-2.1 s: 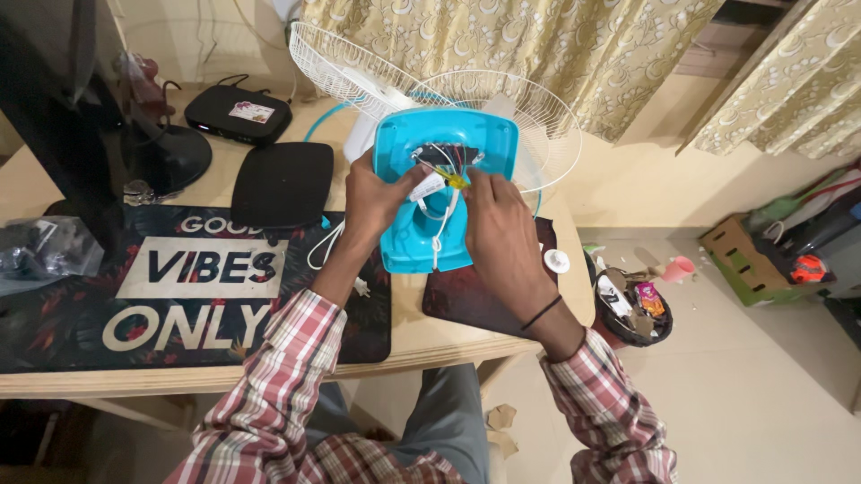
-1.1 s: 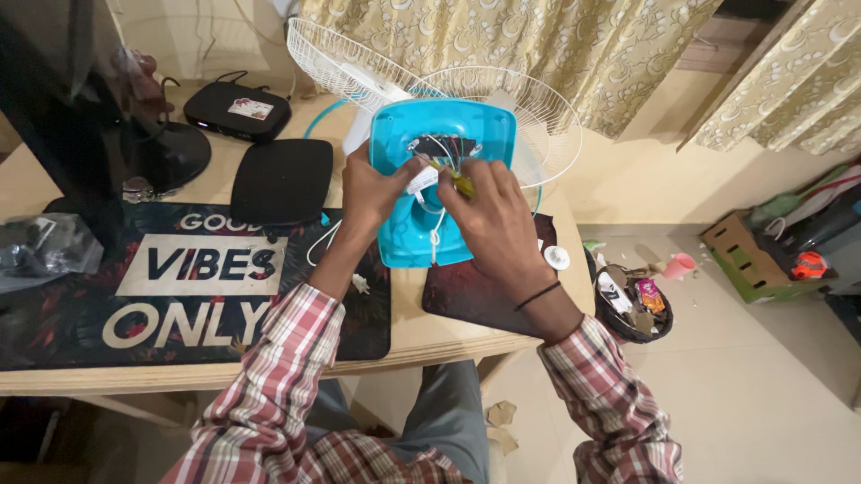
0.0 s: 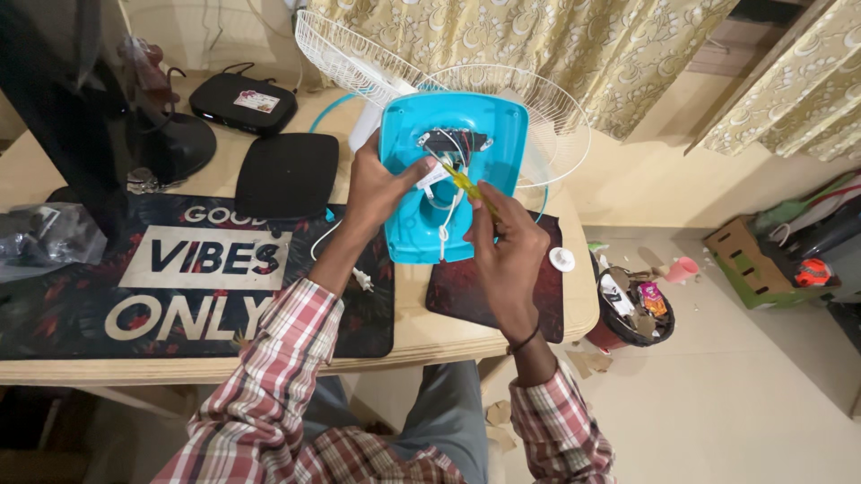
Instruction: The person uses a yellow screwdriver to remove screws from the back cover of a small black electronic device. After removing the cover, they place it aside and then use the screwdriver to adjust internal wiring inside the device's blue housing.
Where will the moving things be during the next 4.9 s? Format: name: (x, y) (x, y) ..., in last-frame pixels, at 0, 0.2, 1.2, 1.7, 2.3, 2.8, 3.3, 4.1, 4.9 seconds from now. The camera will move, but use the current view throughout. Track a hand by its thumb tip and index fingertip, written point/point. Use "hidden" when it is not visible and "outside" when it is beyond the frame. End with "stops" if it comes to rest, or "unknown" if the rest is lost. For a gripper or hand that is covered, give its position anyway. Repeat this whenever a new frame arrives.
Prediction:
table fan with blue base housing: (452, 173) (452, 174) (452, 176) (453, 177) (451, 175) (452, 176) (451, 174) (442, 172) (434, 177)
yellow screwdriver: (463, 181) (462, 182) (461, 181) (460, 181) (455, 170) (463, 177) (452, 165) (560, 185) (519, 267)
right hand: (477, 202)/(480, 184) (475, 196)/(479, 181) (478, 201)/(478, 181) (476, 198)/(477, 179) (475, 209)/(460, 178) (470, 216)/(456, 182) (466, 206)/(455, 173) (569, 216)/(579, 202) (528, 273)/(534, 267)

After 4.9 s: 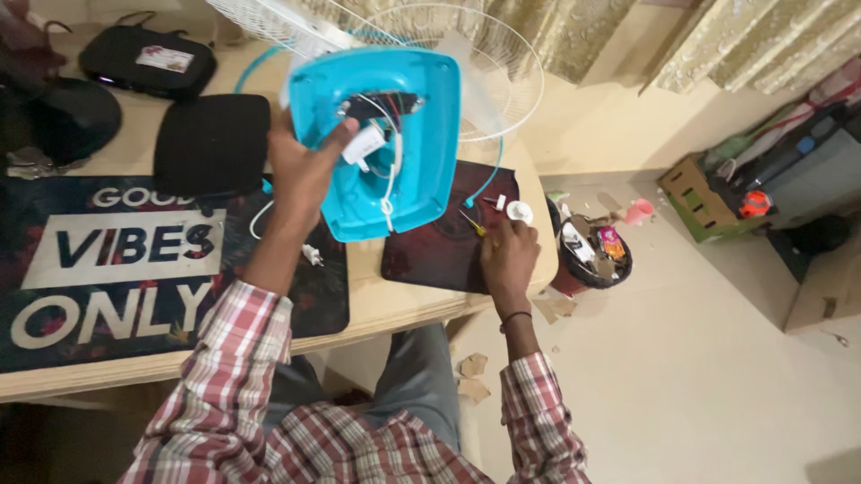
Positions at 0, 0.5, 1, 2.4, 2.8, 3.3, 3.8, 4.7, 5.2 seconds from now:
table fan with blue base housing: (377, 141) (389, 138) (393, 138) (373, 123) (378, 128) stops
yellow screwdriver: (480, 230) (484, 244) (484, 244) (487, 233) (462, 163) (382, 144) (379, 139) (346, 137) (341, 140)
left hand: (354, 126)/(335, 101) (367, 124)/(348, 109) (364, 125)/(344, 105) (343, 120)/(331, 93) (339, 111)/(329, 95) stops
right hand: (489, 235)/(496, 228) (355, 104)/(379, 126) (353, 118)/(363, 117) (504, 245)/(512, 245) (502, 195)/(503, 178) (423, 167)/(424, 150) (424, 161)/(424, 146) (400, 173)/(386, 141) (397, 170)/(384, 144)

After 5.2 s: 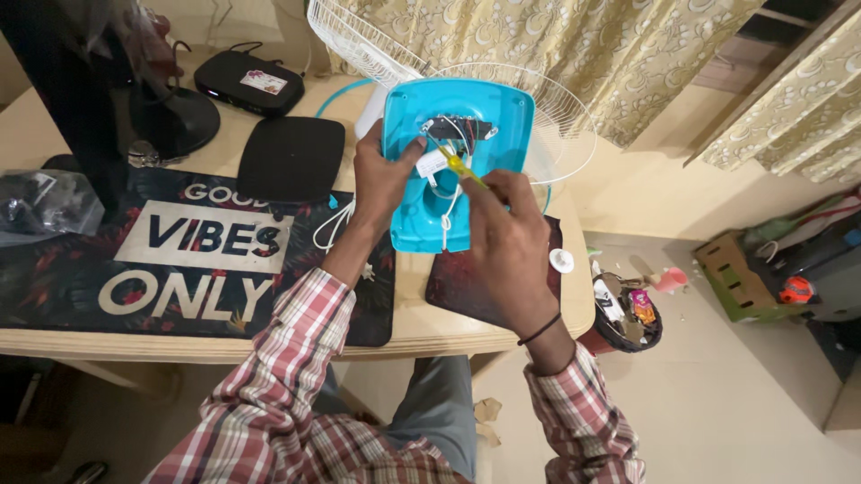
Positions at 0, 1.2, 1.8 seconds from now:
right hand: (475, 199)/(469, 176) (485, 200)/(484, 193) (490, 190)/(477, 153)

